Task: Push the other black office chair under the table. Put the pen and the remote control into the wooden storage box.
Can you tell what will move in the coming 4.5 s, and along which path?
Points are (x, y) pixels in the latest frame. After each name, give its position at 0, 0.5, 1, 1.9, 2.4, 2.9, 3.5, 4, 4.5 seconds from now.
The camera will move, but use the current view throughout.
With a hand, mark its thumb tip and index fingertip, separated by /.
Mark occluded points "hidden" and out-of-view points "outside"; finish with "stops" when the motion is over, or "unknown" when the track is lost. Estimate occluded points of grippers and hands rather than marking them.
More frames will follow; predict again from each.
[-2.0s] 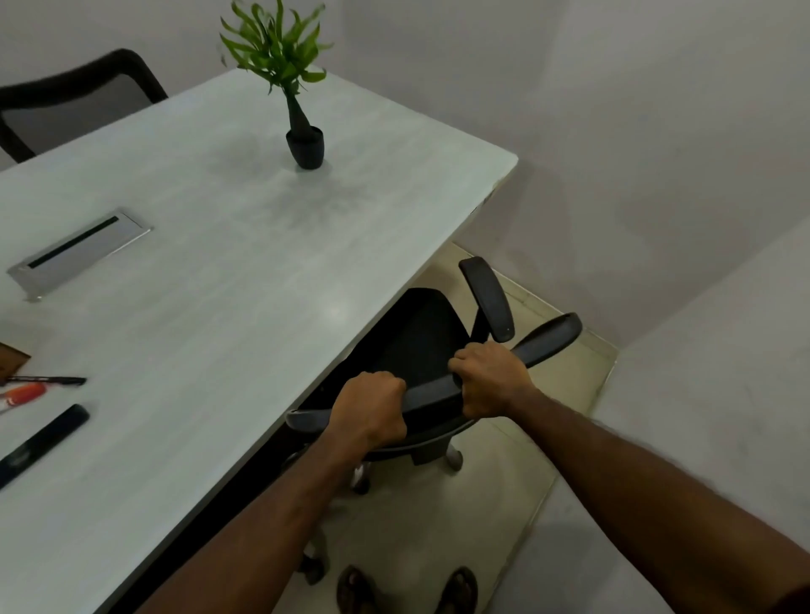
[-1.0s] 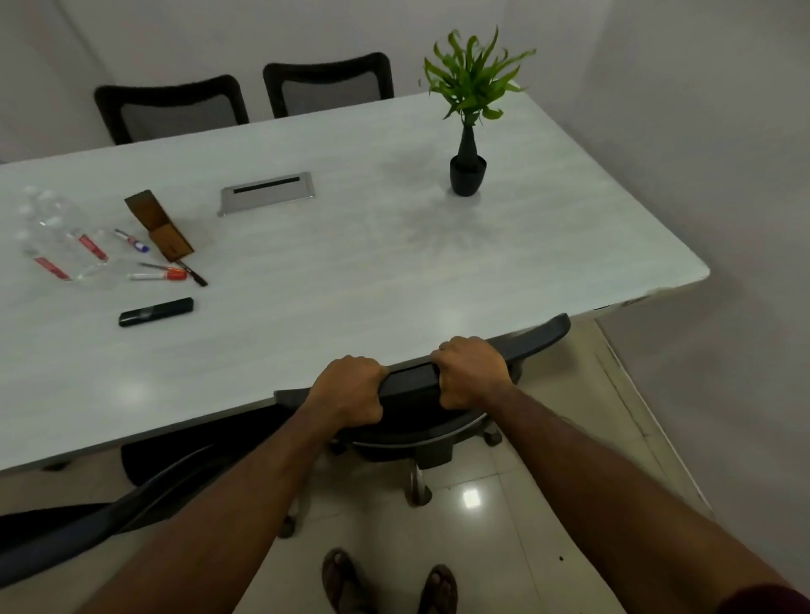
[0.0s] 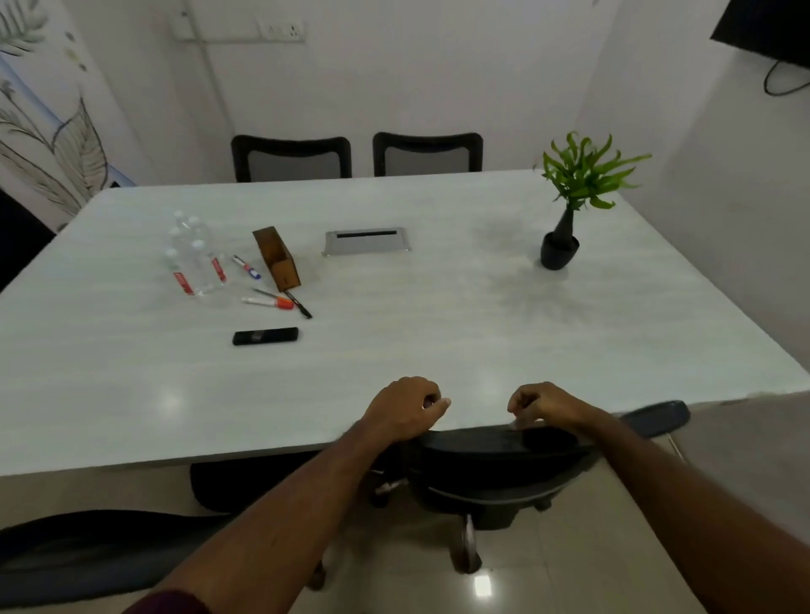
wooden storage box: (276, 258) (276, 258) (276, 258) (276, 258) (281, 253) (369, 283) (376, 285) stops
black pen: (297, 304) (297, 304) (297, 304) (297, 304) (297, 304) (330, 317) (332, 326) (343, 260) (350, 279)
left hand: (444, 399)/(432, 408) (347, 367)/(346, 379) (256, 409)/(263, 413) (265, 327)/(268, 328) (280, 325)/(283, 325) (307, 324)/(310, 322) (330, 323)/(331, 322) (305, 284)/(301, 277) (287, 304)/(288, 294)
right hand: (512, 428)/(511, 414) (420, 353)/(425, 359) (307, 369)/(325, 387) (296, 290)/(298, 281) (299, 271)/(302, 264) (396, 282)/(397, 275) (342, 320)/(334, 308) (339, 261)/(343, 266) (347, 278)/(351, 276)

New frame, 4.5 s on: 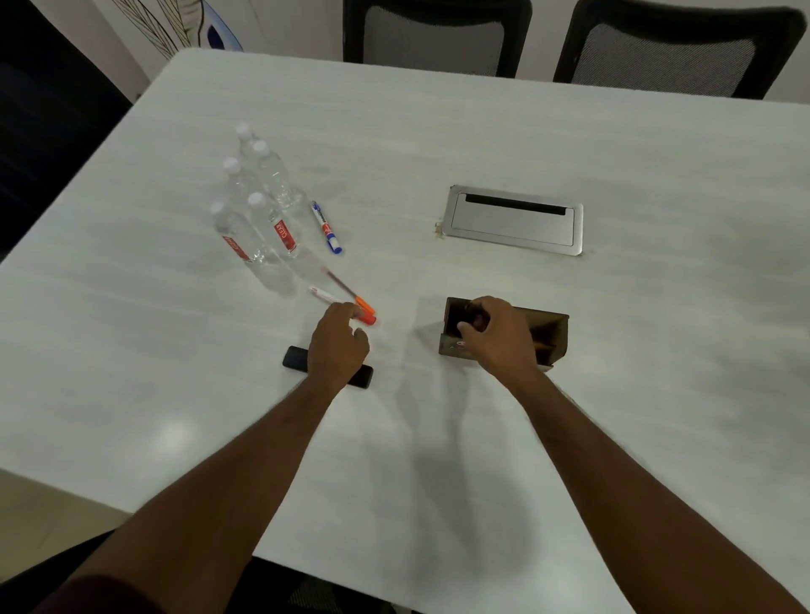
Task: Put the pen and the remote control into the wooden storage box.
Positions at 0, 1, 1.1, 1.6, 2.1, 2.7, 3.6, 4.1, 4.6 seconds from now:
black pen: (466, 319) (457, 298) stops
red-capped white marker: (334, 301) (488, 290) (492, 295) (450, 319) stops
orange-capped pen: (349, 292) (349, 292) (349, 292) (339, 306) (390, 302) (476, 294) (360, 273) stops
blue-capped marker: (327, 228) (327, 228) (327, 228) (327, 228) (327, 228) (327, 228) (323, 224) (426, 253) (480, 307)
left hand: (358, 333)/(364, 316) (455, 280)/(455, 266) (428, 288)/(427, 275) (351, 341)/(351, 335) (377, 277)/(368, 280) (403, 269)/(403, 270) (338, 247)/(329, 237) (425, 258)/(426, 252) (398, 288)/(403, 283)
right hand: (462, 322)/(469, 315) (458, 292)/(474, 302) (459, 301)/(471, 307) (464, 297)/(477, 299) (451, 295)/(458, 278) (459, 305)/(466, 311) (463, 316)/(461, 318) (469, 294)/(480, 257) (468, 313)/(469, 314)

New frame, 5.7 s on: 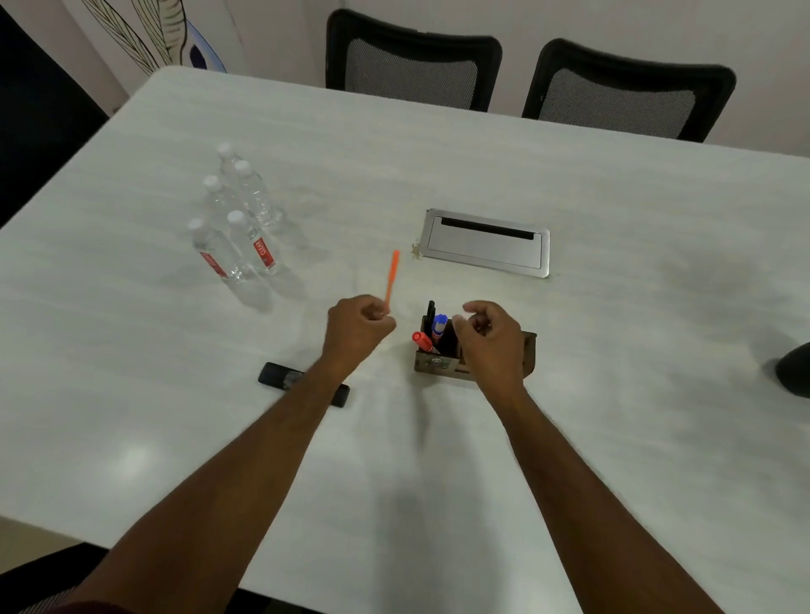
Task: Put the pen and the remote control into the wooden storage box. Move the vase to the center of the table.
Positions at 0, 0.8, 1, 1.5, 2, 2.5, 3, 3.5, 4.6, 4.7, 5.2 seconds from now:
wooden storage box: (473, 349) (473, 349) (473, 349) (473, 349) (473, 349) (473, 349) (470, 354) (403, 303) (397, 228) (395, 229) (396, 238)
orange-capped pen: (391, 284) (446, 334) (402, 175) stops
black remote control: (304, 385) (303, 387) (306, 393) (431, 429) (528, 329) (479, 328) (390, 206) stops
left hand: (393, 321)/(393, 317) (316, 405)/(334, 370) (321, 411)/(340, 389) (445, 395)/(449, 395) (419, 378)/(424, 379) (399, 378)/(408, 376) (410, 388)/(414, 385) (384, 360)/(384, 342) (356, 310)/(354, 295) (358, 315)/(356, 300) (388, 353)/(399, 339)
right hand: (457, 313)/(462, 304) (455, 343)/(452, 329) (457, 356)/(452, 338) (458, 405)/(466, 379) (544, 329)/(547, 312) (491, 324)/(488, 311) (518, 392)/(503, 332) (406, 346)/(433, 319) (366, 241)/(415, 250) (368, 248)/(417, 257) (456, 294)/(477, 312)

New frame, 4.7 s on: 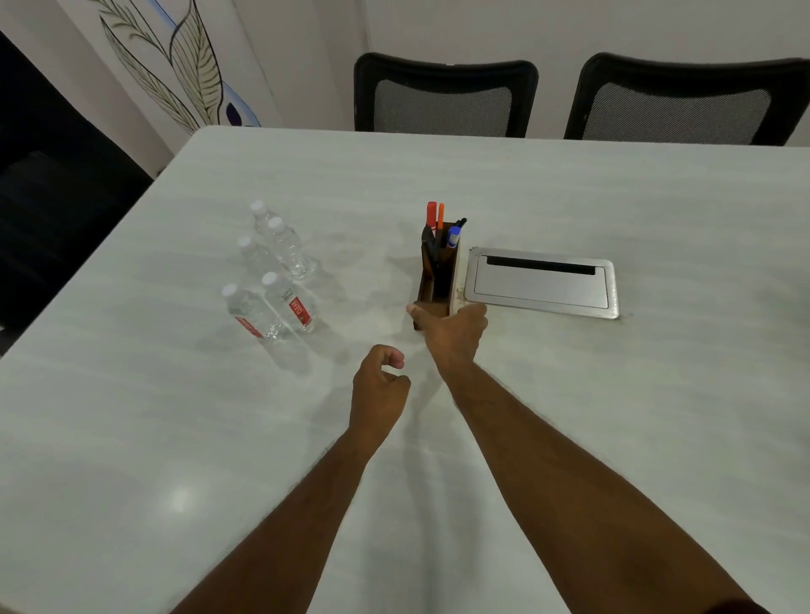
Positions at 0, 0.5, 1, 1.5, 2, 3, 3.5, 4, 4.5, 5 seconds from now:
black vase with green plant: outside outside outside outside outside outside (679, 420) (584, 305) (571, 298) (577, 302)
left hand: (404, 379)/(401, 363) (445, 436)/(458, 422) outside outside outside outside (630, 465)/(634, 457) (503, 368)/(504, 361) (498, 363)/(497, 357) (512, 446)/(515, 437)
right hand: (410, 301)/(464, 306) (523, 360)/(549, 378) outside outside outside outside (688, 426)/(680, 418) (579, 302)/(585, 301) (575, 305)/(584, 289) (653, 410)/(659, 398)

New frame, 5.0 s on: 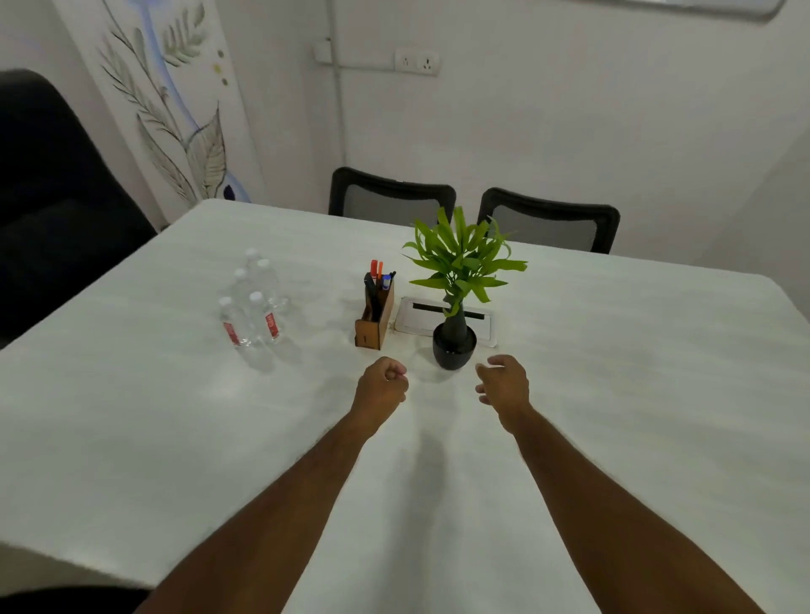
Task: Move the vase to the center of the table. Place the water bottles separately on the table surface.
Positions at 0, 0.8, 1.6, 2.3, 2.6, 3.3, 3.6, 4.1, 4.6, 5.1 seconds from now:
clear water bottle with red label: (235, 322) (235, 322) (239, 319) (324, 375) (452, 437) (525, 496) (514, 489) (405, 464) (346, 470) (341, 476)
clear water bottle with red label: (265, 318) (265, 318) (264, 315) (390, 387) (560, 477) (628, 539) (628, 532) stops
left hand: (401, 378)/(404, 374) (277, 387)/(282, 388) (235, 313)/(236, 292) (338, 363)/(332, 351) (468, 433)/(460, 412) (553, 494)/(546, 469) (543, 488)/(533, 463) (420, 463)/(411, 438) (351, 479)/(351, 451) (349, 484)/(353, 445)
right hand: (481, 366)/(488, 364) (367, 382)/(364, 385) (262, 311)/(255, 292) (394, 374)/(400, 370) (564, 466)/(569, 465) (649, 526)/(656, 524) (662, 486)/(665, 479) (531, 449)/(521, 449) (430, 462)/(424, 464) (434, 469)/(428, 469)

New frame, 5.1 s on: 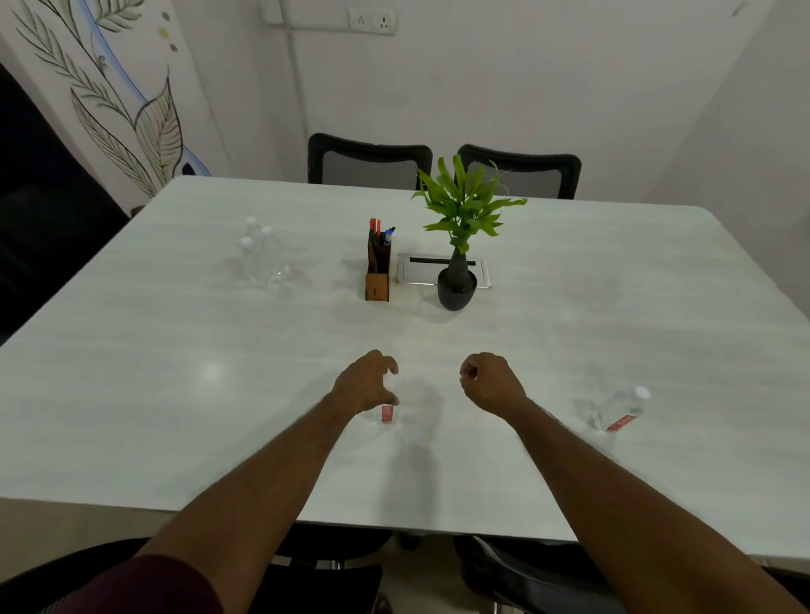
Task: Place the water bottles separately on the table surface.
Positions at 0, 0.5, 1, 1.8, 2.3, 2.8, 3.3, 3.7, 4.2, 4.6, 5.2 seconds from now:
left hand: (400, 402)/(395, 372) (377, 424)/(369, 398) (272, 457)/(269, 446) outside outside outside outside outside outside (6, 63)/(6, 63) (166, 62)/(166, 61)
right hand: (471, 378)/(465, 380) (428, 418)/(423, 421) (354, 444)/(347, 454) (75, 434)/(64, 444) outside outside outside outside outside (32, 81)/(25, 79) (179, 84)/(179, 81)

